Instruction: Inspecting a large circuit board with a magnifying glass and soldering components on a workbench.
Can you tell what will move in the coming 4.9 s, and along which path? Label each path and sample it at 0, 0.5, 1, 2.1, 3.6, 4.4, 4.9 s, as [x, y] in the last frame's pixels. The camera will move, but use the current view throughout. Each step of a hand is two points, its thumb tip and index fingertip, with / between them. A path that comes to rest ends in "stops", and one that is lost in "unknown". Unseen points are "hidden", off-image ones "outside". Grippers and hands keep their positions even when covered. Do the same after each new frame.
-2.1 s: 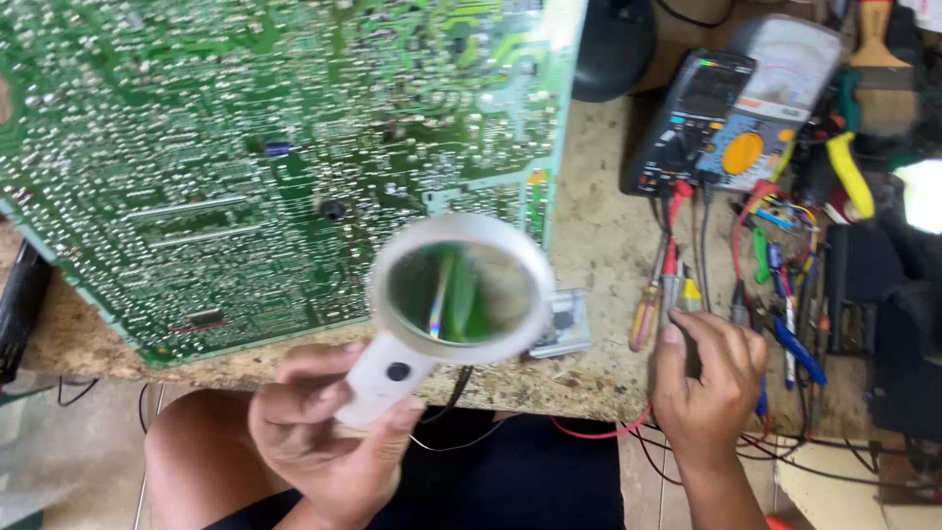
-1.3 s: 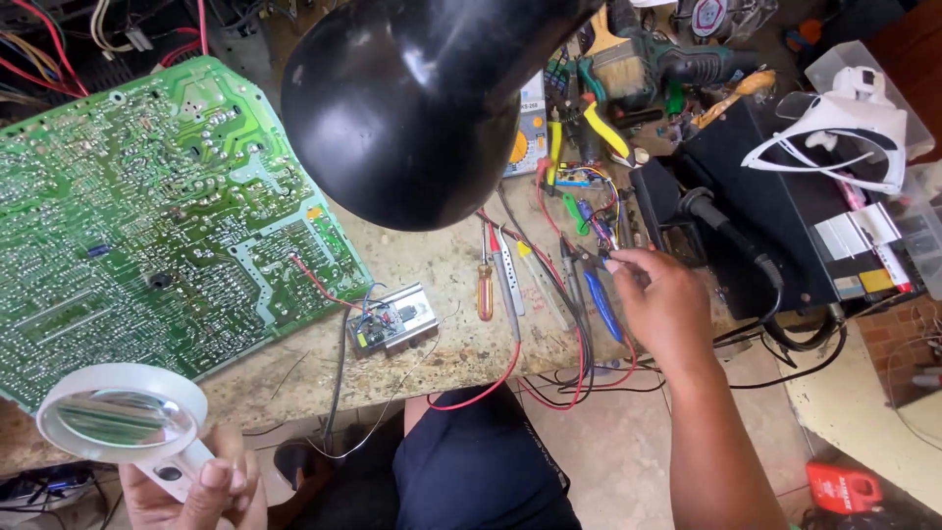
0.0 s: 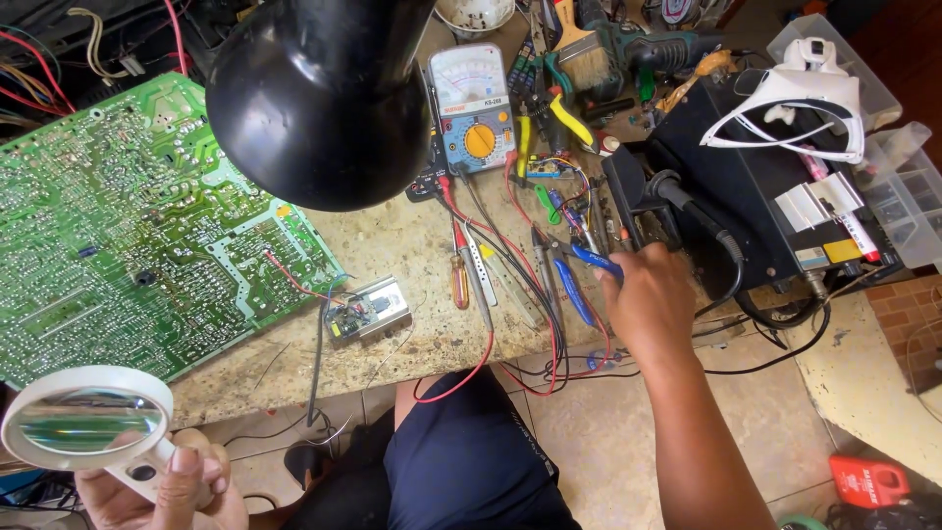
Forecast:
white magnifying glass: [103, 434] [115, 428] [99, 432] [178, 340] [250, 275] stops
silver craft knife with blue end cap: hidden [586, 236] [660, 254] [318, 253] [279, 237] [296, 241] [298, 243]
left hand: [186, 446]/[127, 443] [191, 447]/[135, 444] [176, 451]/[109, 456] [211, 350]/[153, 351] [246, 313]/[199, 301] [254, 318]/[205, 305] [253, 318]/[203, 305]
right hand: [602, 272]/[615, 264] [586, 248]/[594, 261] [646, 254]/[652, 248] [283, 257]/[294, 235] [237, 254]/[267, 231] [253, 243]/[268, 237] [258, 241]/[266, 239]

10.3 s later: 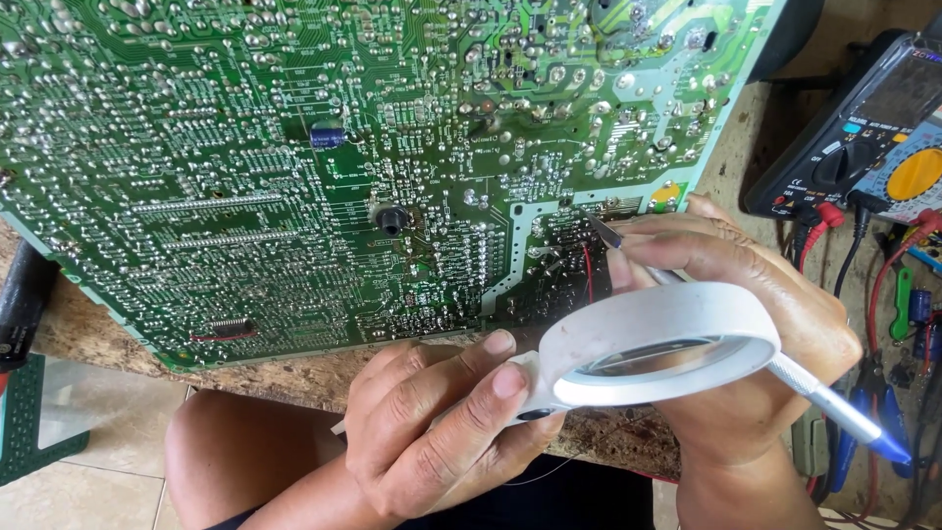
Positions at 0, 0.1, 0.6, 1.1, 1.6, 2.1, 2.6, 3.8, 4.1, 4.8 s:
white magnifying glass: [624, 359] [625, 360] [621, 358] [622, 355] [625, 360] [609, 355] [600, 360] [616, 349] stops
silver craft knife with blue end cap: [748, 343] [745, 345] [746, 345] [747, 340] [747, 341] [756, 352] [769, 366] [751, 325] [751, 322] [762, 306]
right hand: [613, 248]/[635, 256] [616, 251]/[636, 256] [611, 255]/[634, 258] [614, 251]/[633, 262] [620, 248]/[637, 262] [708, 339]/[630, 261] [725, 356]/[629, 266] [615, 248]/[638, 239] [616, 243]/[636, 234] [619, 246]/[646, 235]

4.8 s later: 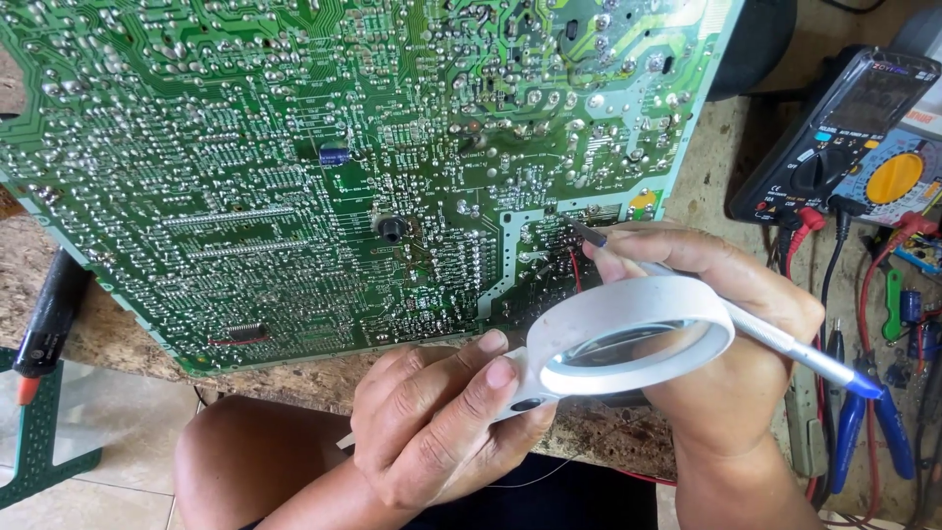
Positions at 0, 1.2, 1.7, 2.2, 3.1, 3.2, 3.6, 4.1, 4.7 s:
right hand: [596, 258]/[620, 247] [597, 259]/[609, 251] [623, 316]/[608, 248] [596, 257]/[617, 244] [611, 266]/[616, 238] [611, 288]/[620, 240] [643, 310]/[619, 243] [635, 312]/[621, 244] [648, 313]/[617, 246]

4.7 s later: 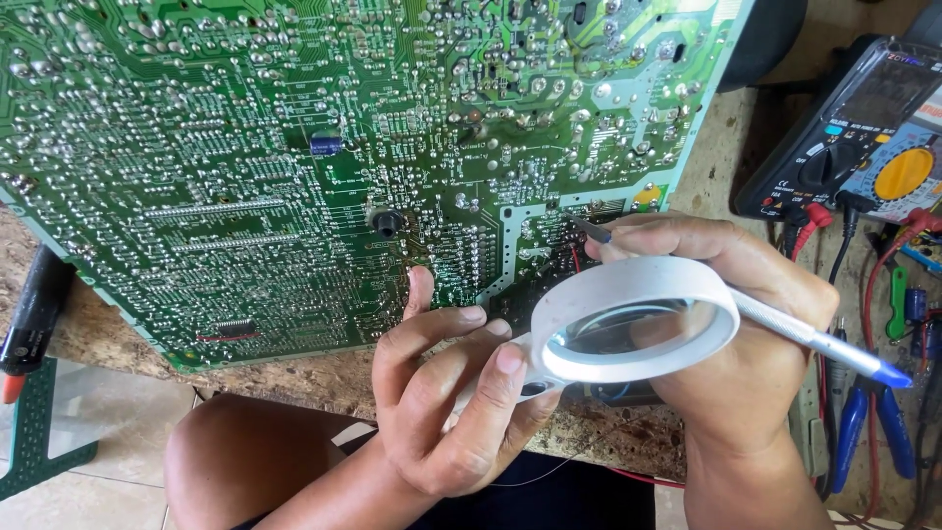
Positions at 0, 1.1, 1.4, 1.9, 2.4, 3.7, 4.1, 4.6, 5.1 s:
white magnifying glass: [605, 337] [603, 338] [606, 334] [603, 334] [583, 331] [594, 336] [602, 332] [607, 337] [604, 328]
silver craft knife with blue end cap: [742, 305] [737, 308] [734, 298] [735, 309] [738, 310] [724, 312] [720, 301] [721, 314] [722, 299]
left hand: [549, 387]/[510, 355] [551, 391]/[505, 359] [551, 381]/[510, 352] [548, 381]/[509, 354] [540, 384]/[491, 355] [542, 388]/[502, 345] stops
right hand: [658, 315]/[625, 243] [621, 261]/[627, 243] [660, 303]/[627, 241] [657, 302]/[623, 247] [618, 275]/[625, 247] [641, 283]/[621, 254] [650, 298]/[636, 247] [604, 253]/[630, 253] [663, 288]/[642, 248]

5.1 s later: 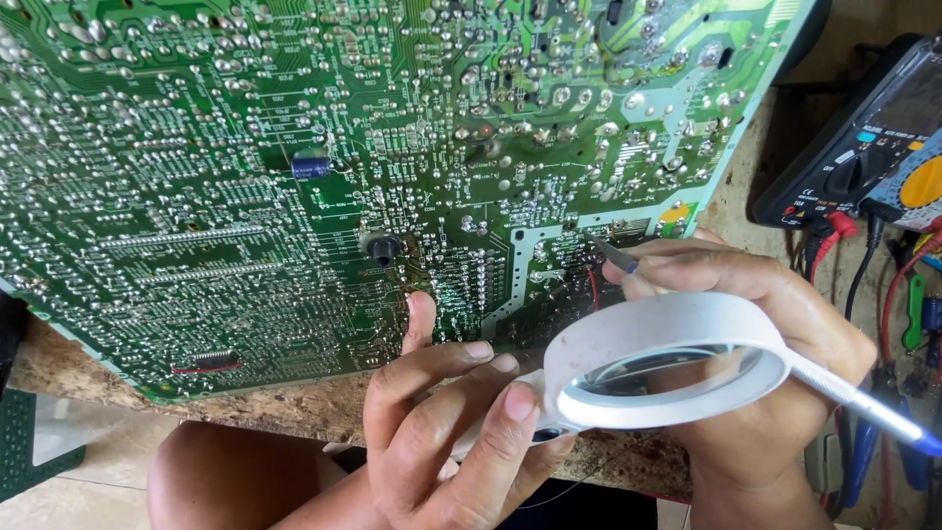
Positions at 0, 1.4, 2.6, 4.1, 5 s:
white magnifying glass: [630, 378] [621, 376] [619, 377] [615, 382] [595, 377]
silver craft knife with blue end cap: [767, 349] [770, 354] [759, 358] [703, 417] [705, 427]
left hand: [554, 425]/[516, 392] [563, 427]/[515, 391] [555, 435]/[511, 398] [558, 438]/[502, 397] [558, 439]/[497, 400]
right hand: [703, 341]/[666, 278] [700, 353]/[646, 277] [685, 360]/[645, 280] [618, 374]/[651, 285] [629, 359]/[641, 313]

